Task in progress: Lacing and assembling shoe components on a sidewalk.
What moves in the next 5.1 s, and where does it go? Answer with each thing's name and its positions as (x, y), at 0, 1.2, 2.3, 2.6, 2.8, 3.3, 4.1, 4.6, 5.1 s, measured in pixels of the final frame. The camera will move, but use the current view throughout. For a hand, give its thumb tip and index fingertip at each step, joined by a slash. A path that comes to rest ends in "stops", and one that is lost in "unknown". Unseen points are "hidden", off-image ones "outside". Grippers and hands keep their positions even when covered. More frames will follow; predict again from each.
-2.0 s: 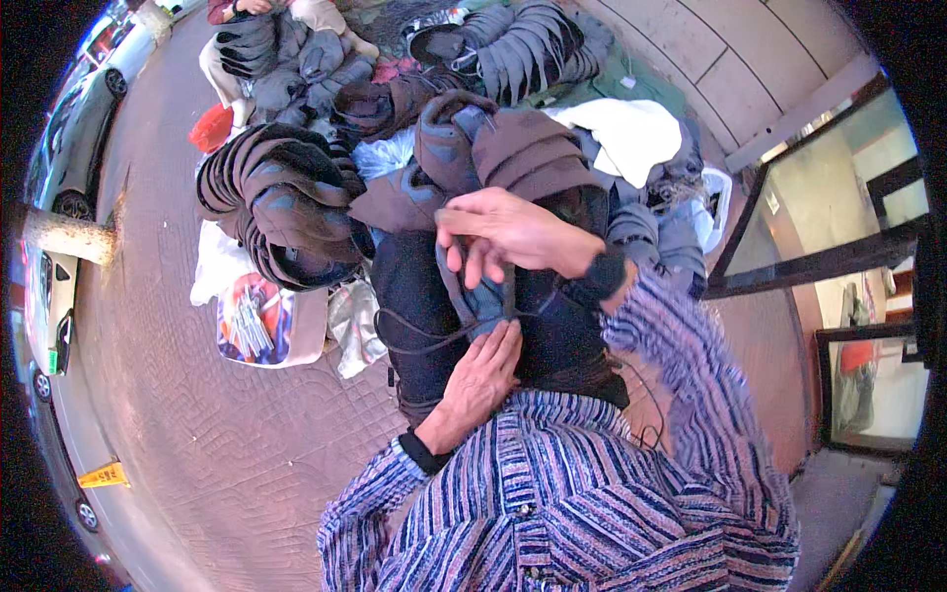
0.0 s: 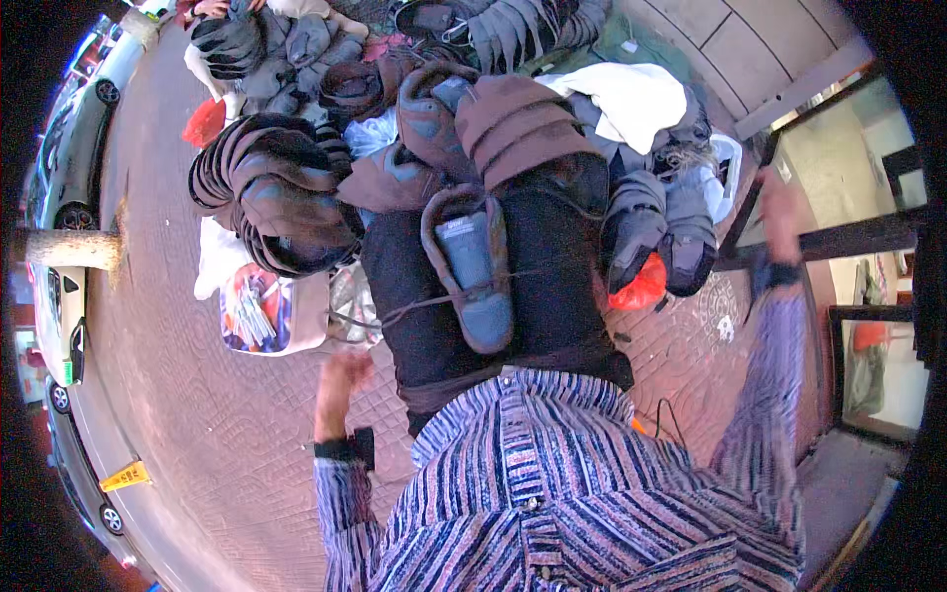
dark brown shoelace: (471, 290) (495, 274) (364, 300) (386, 315) (415, 315) (452, 309) (390, 344) (470, 290) (487, 274)
left hand: (352, 348)/(360, 352) (482, 273)/(483, 274) (147, 348)/(142, 341) (219, 291)/(217, 271) (367, 277)/(375, 258) (427, 291)/(432, 286) (453, 288)/(448, 286) (452, 295)/(443, 283) (463, 303)/(461, 291)
right hand: (774, 180)/(765, 168) (515, 285)/(508, 273) (509, 240)/(506, 233) (434, 338)/(440, 331) (441, 385)/(434, 373) (496, 291)/(503, 285) (473, 280)/(465, 277) (479, 242)/(479, 248) (524, 182)/(509, 183)

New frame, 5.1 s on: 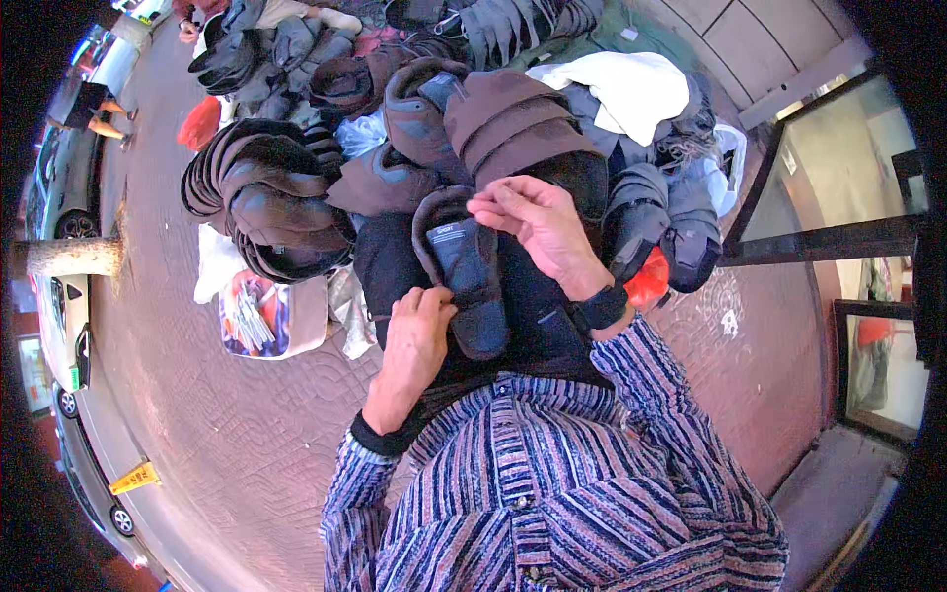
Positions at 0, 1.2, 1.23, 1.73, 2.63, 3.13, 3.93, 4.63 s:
dark brown shoelace: (471, 281) (488, 269) (489, 269) (487, 260) (448, 263) (341, 254) (481, 284) (421, 317)
left hand: (449, 310)/(446, 297) (468, 263)/(471, 250) (468, 261)/(471, 249) (464, 257)/(474, 246) (355, 258)/(353, 268) (131, 285)/(143, 283) (472, 293)/(467, 283) (495, 311)/(493, 299)
right hand: (506, 183)/(491, 185) (512, 270)/(510, 260) (512, 269)/(510, 259) (507, 265)/(498, 250) (518, 295)/(528, 285) (457, 234)/(455, 232) (493, 252)/(505, 241) (502, 256)/(521, 243)

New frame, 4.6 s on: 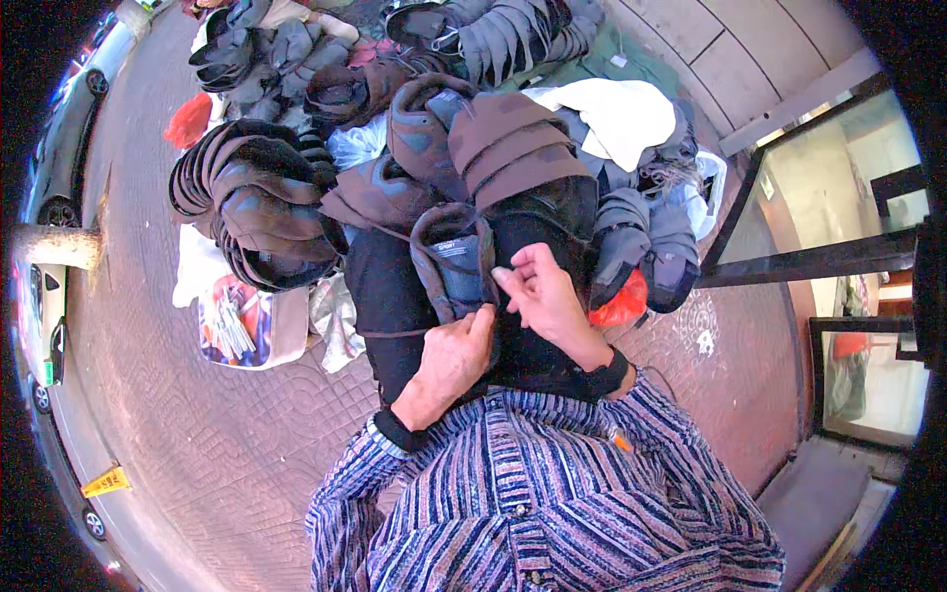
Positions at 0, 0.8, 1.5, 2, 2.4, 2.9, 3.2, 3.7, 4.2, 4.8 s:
brown and blue shoe upper: (459, 278) (473, 289) (467, 295) (479, 298) (475, 288) (467, 288) (464, 291) (458, 291) (456, 300) (455, 285)
dark brown shoelace: (414, 332) (485, 282) (481, 300) (413, 248) (500, 163) (536, 254) (465, 296) (459, 297) (452, 300) (422, 289)
left hand: (488, 327)/(486, 315) (469, 289)/(476, 272) (470, 277)/(458, 270) (385, 235)/(387, 250) (475, 293)/(476, 253) (443, 260)/(455, 230) (446, 259)/(464, 237) (442, 262)/(453, 240) (444, 255)/(457, 237) (394, 297)/(396, 303)
right hand: (497, 274)/(514, 262) (497, 287)/(500, 277) (511, 285)/(513, 301) (435, 274)/(434, 275) outside/(453, 7) (636, 159)/(631, 154) (488, 284)/(483, 275) (473, 285)/(470, 283) (453, 286)/(454, 278) (459, 379)/(456, 364)

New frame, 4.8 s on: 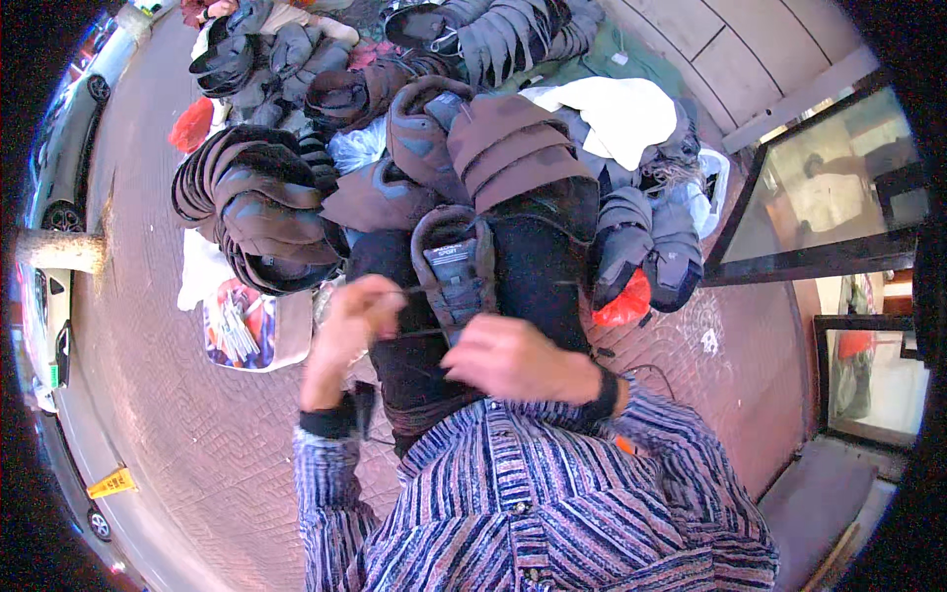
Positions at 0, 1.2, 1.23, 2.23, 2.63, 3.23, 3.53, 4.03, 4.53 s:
dark brown shoelace: (426, 290) (399, 300) (390, 304) (441, 320) (442, 293) (435, 273) (466, 243) (468, 303) (335, 361)
left hand: (398, 297)/(400, 304) (336, 329)/(336, 322) (318, 331)/(321, 323) (417, 290)/(420, 288) (424, 288)/(418, 280) (403, 293)/(403, 292) (392, 294)/(394, 281) (432, 337)/(430, 332) (227, 410)/(228, 413)
right hand: (462, 381)/(459, 366) (471, 256)/(466, 257) (460, 264)/(453, 263) (462, 278)/(457, 267) (449, 275)/(438, 280) (472, 231)/(470, 223) (542, 158)/(532, 162) (640, 163)/(640, 153) (440, 328)/(454, 334)

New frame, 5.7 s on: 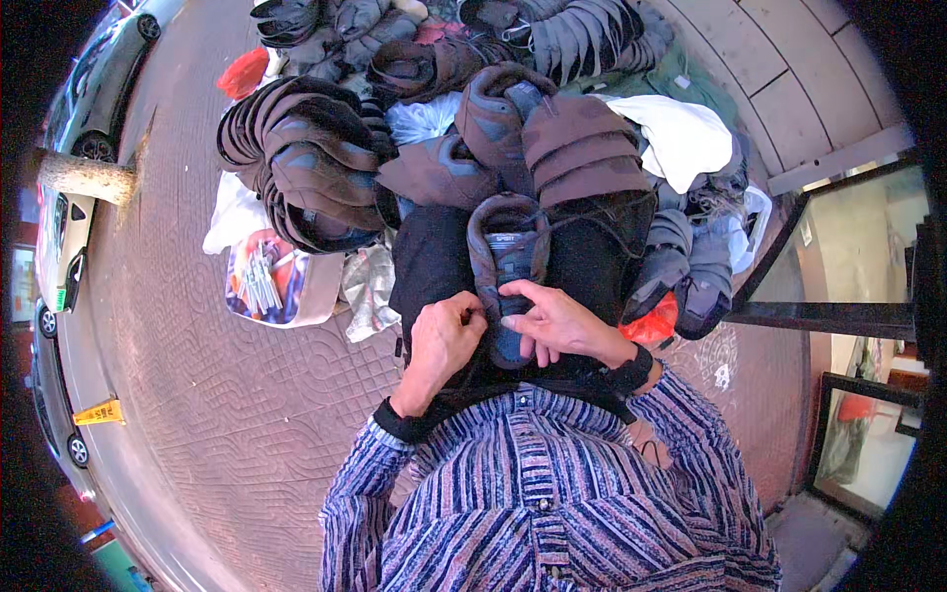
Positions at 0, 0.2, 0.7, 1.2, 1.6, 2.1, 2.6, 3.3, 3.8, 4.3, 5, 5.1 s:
dark brown shoelace: (476, 348) (492, 311) (496, 304) (521, 269) (556, 267) (548, 284) (526, 287) (517, 291) (483, 269) (488, 278) (454, 279) (440, 279)
left hand: (479, 316)/(476, 306) (484, 315)/(478, 307) (485, 308)/(474, 308) (492, 323)/(487, 314) (477, 319)/(476, 304) (487, 313)/(491, 295) (514, 300)/(513, 280) (510, 278)/(516, 282) (430, 265)/(435, 274) (392, 282)/(400, 282) (283, 295)/(285, 285) (246, 297)/(248, 287)
right hand: (508, 320)/(503, 295) (510, 319)/(496, 299) (508, 292)/(503, 301) (572, 218)/(563, 217) (633, 225)/(621, 227) (665, 248)/(666, 242) (543, 301)/(545, 298) (530, 290)/(540, 258) (539, 299)/(549, 292) (565, 334)/(576, 320) (572, 322)/(564, 308) (562, 313)/(546, 289)

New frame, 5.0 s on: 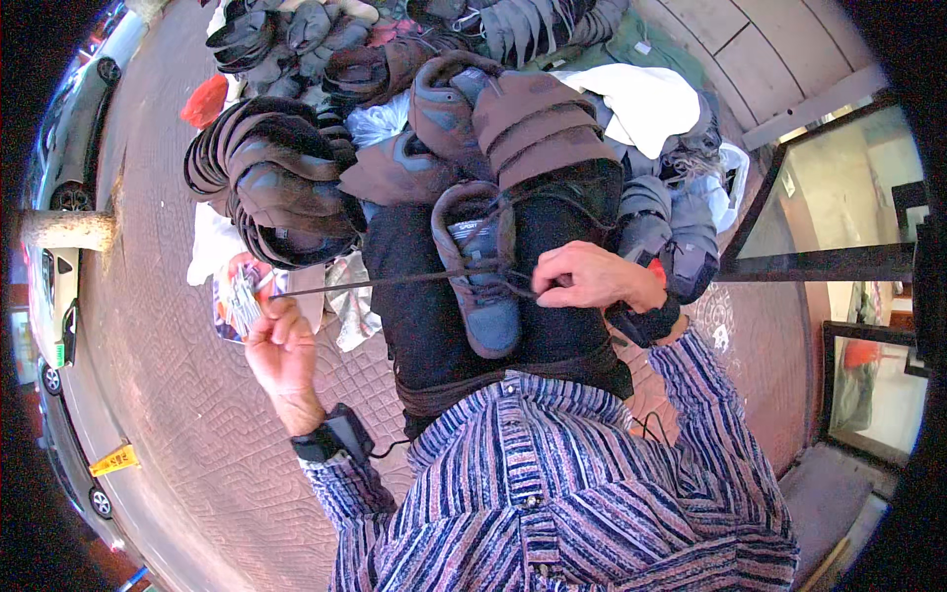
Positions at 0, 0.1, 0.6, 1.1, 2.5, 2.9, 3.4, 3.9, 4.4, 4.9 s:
dark brown shoelace: (422, 277) (408, 279) (357, 281) (475, 280) (467, 287) (472, 288) (471, 282) (390, 309) (340, 354) (473, 314)
left hand: (261, 316)/(262, 306) (227, 324)/(228, 314) (169, 332)/(167, 315) (452, 290)/(445, 278) (430, 284)/(429, 272) (443, 280)/(443, 273) (430, 280)/(428, 279) (324, 338)/(327, 333) (272, 322)/(276, 316) (439, 286)/(438, 283)
right hand: (548, 304)/(539, 291) (537, 297)/(518, 274) (457, 294)/(452, 276) (502, 291)/(497, 277) (493, 283)/(494, 279) (497, 292)/(502, 291) (530, 253)/(523, 254) (454, 291)/(451, 290) (421, 397)/(434, 384) (486, 259)/(479, 254)

